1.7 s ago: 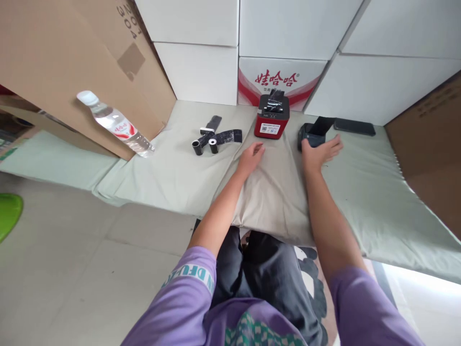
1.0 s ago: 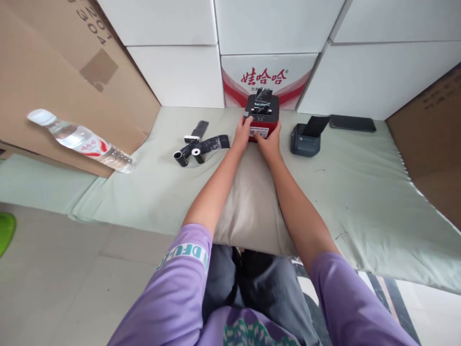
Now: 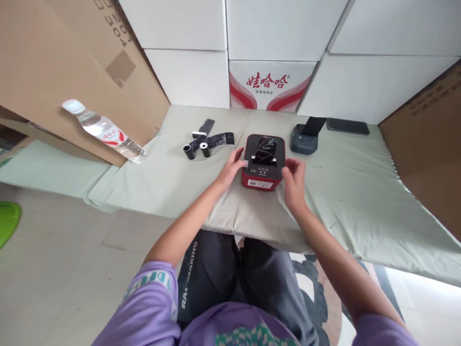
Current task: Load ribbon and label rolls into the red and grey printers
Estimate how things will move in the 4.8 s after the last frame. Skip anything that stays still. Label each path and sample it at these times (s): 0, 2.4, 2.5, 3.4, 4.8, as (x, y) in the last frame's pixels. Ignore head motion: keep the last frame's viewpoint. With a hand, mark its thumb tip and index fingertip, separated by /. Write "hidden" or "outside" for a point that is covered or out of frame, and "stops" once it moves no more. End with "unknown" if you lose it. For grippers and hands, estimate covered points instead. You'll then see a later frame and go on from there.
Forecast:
black roll with white core: hidden (176, 155) (161, 166) (161, 172) (161, 172)
black roll with white core: (205, 149) (205, 149) (205, 149) (206, 148) (264, 154)
left hand: (246, 161)/(247, 148) (190, 155)/(182, 152) (173, 162)/(164, 165) (208, 155)/(200, 148) (261, 152)/(270, 149)
right hand: (280, 166)/(284, 160) (283, 150)/(276, 147) unknown

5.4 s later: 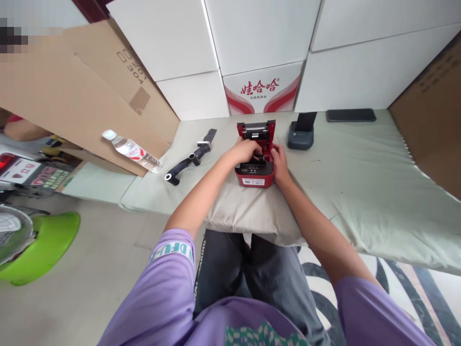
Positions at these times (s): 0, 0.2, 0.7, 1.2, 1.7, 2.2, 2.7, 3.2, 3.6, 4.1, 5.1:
left hand: (256, 158)/(259, 158) (248, 158)/(261, 157) (255, 152)/(265, 145) (249, 155)/(264, 152) (256, 150)/(263, 157) (254, 160)/(254, 161) (244, 167)/(251, 167) (241, 153)/(242, 141) (242, 156)/(243, 142) (248, 155)/(246, 159) (239, 152)/(242, 143)
right hand: (272, 147)/(269, 146) (272, 146)/(269, 144) (271, 148)/(269, 144) (271, 147)/(269, 144) (274, 145)/(275, 134) (272, 148)/(275, 128) (275, 148)/(269, 145) (268, 153)/(273, 132) (266, 153)/(269, 135) stops

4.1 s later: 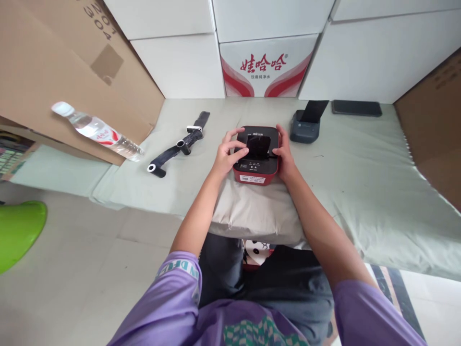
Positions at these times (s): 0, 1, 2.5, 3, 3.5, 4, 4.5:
red and black printer: (257, 155) (256, 155) (255, 107) stops
small grey printer: (305, 127) (305, 127) (305, 127) (305, 126) (295, 127) (266, 139) (263, 141)
left hand: (250, 147)/(246, 151) (238, 142)/(241, 131) (243, 102)/(249, 102) (234, 126)/(234, 125) (242, 129)/(240, 135) (256, 133)/(256, 132) (254, 133)/(255, 125)
right hand: (271, 144)/(273, 124) (269, 145)/(273, 126) (249, 120)/(263, 100) (295, 135)/(326, 123) (283, 138)/(306, 124) (252, 152)/(276, 130) (249, 156)/(270, 139)

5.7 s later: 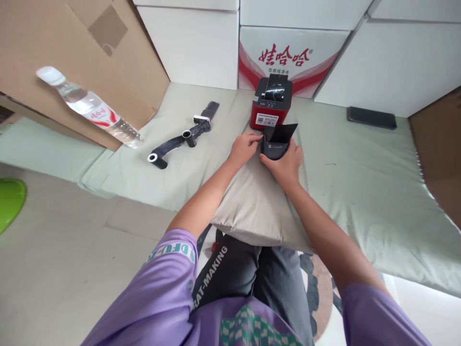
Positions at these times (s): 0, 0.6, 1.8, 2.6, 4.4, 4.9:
small grey printer: (275, 143) (274, 145) (273, 146) (273, 143) (265, 153) (265, 153)
left hand: (254, 142)/(265, 139) (247, 147)/(262, 143) (252, 140)/(263, 138) (255, 132)/(266, 127) (265, 149)/(268, 145) (265, 151)/(267, 147)
right hand: (261, 157)/(289, 138) (260, 156)/(288, 138) (261, 156)/(288, 136) (257, 159)/(295, 127) (292, 138)/(287, 141) (288, 138)/(285, 141)

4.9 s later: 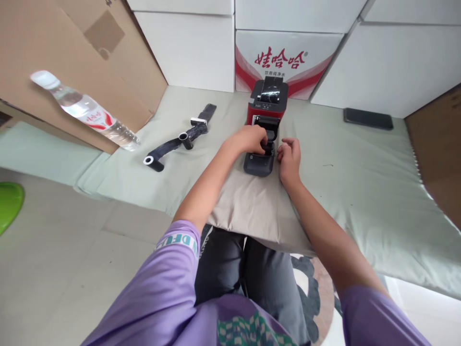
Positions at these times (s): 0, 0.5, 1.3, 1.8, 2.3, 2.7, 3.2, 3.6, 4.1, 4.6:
black roll with white core: (153, 163) (153, 163) (133, 158) (116, 153) (264, 138) (261, 146) (262, 150) (262, 149) (264, 150) hidden
black roll with white core: (266, 147) (210, 93) (215, 119) stops
left hand: (261, 153)/(264, 149) (219, 87)/(211, 87) (178, 135)/(159, 126) (114, 155)/(109, 144) (267, 143)/(269, 132) (259, 149)/(264, 135) (260, 134)/(261, 135) (266, 160)/(267, 137) (265, 171)/(269, 151) (260, 147)/(264, 144)
right hand: (284, 140)/(281, 142) (284, 140)/(281, 142) (286, 138)/(281, 142) (286, 137)/(280, 142) (286, 136)/(280, 142) (286, 137)/(280, 143) (284, 138)/(280, 140) (278, 142)/(280, 127) (277, 140)/(279, 123) (277, 140)/(270, 137)

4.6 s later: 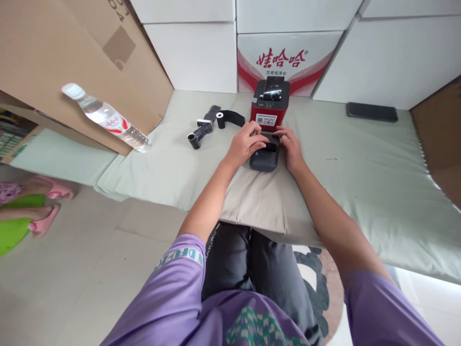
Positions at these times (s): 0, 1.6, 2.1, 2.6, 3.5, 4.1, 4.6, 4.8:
red and black printer: (270, 105) (270, 105) (270, 105) (270, 105) (272, 101) (269, 149) stops
small grey printer: (264, 155) (265, 154) (263, 151) (305, 129) (316, 132) stops
left hand: (264, 143)/(269, 141) (255, 132)/(261, 127) (253, 144)/(263, 133) (253, 142)/(262, 132) (260, 120)/(260, 97) (244, 170)/(251, 151) (237, 169)/(251, 152) (236, 167)/(237, 144)
right hand: (281, 136)/(274, 134) (273, 144)/(278, 133) (250, 164)/(281, 137) (288, 144)/(330, 120) (262, 121)/(285, 100) (263, 174)/(284, 150) (269, 173)/(285, 152) (268, 172)/(286, 150)

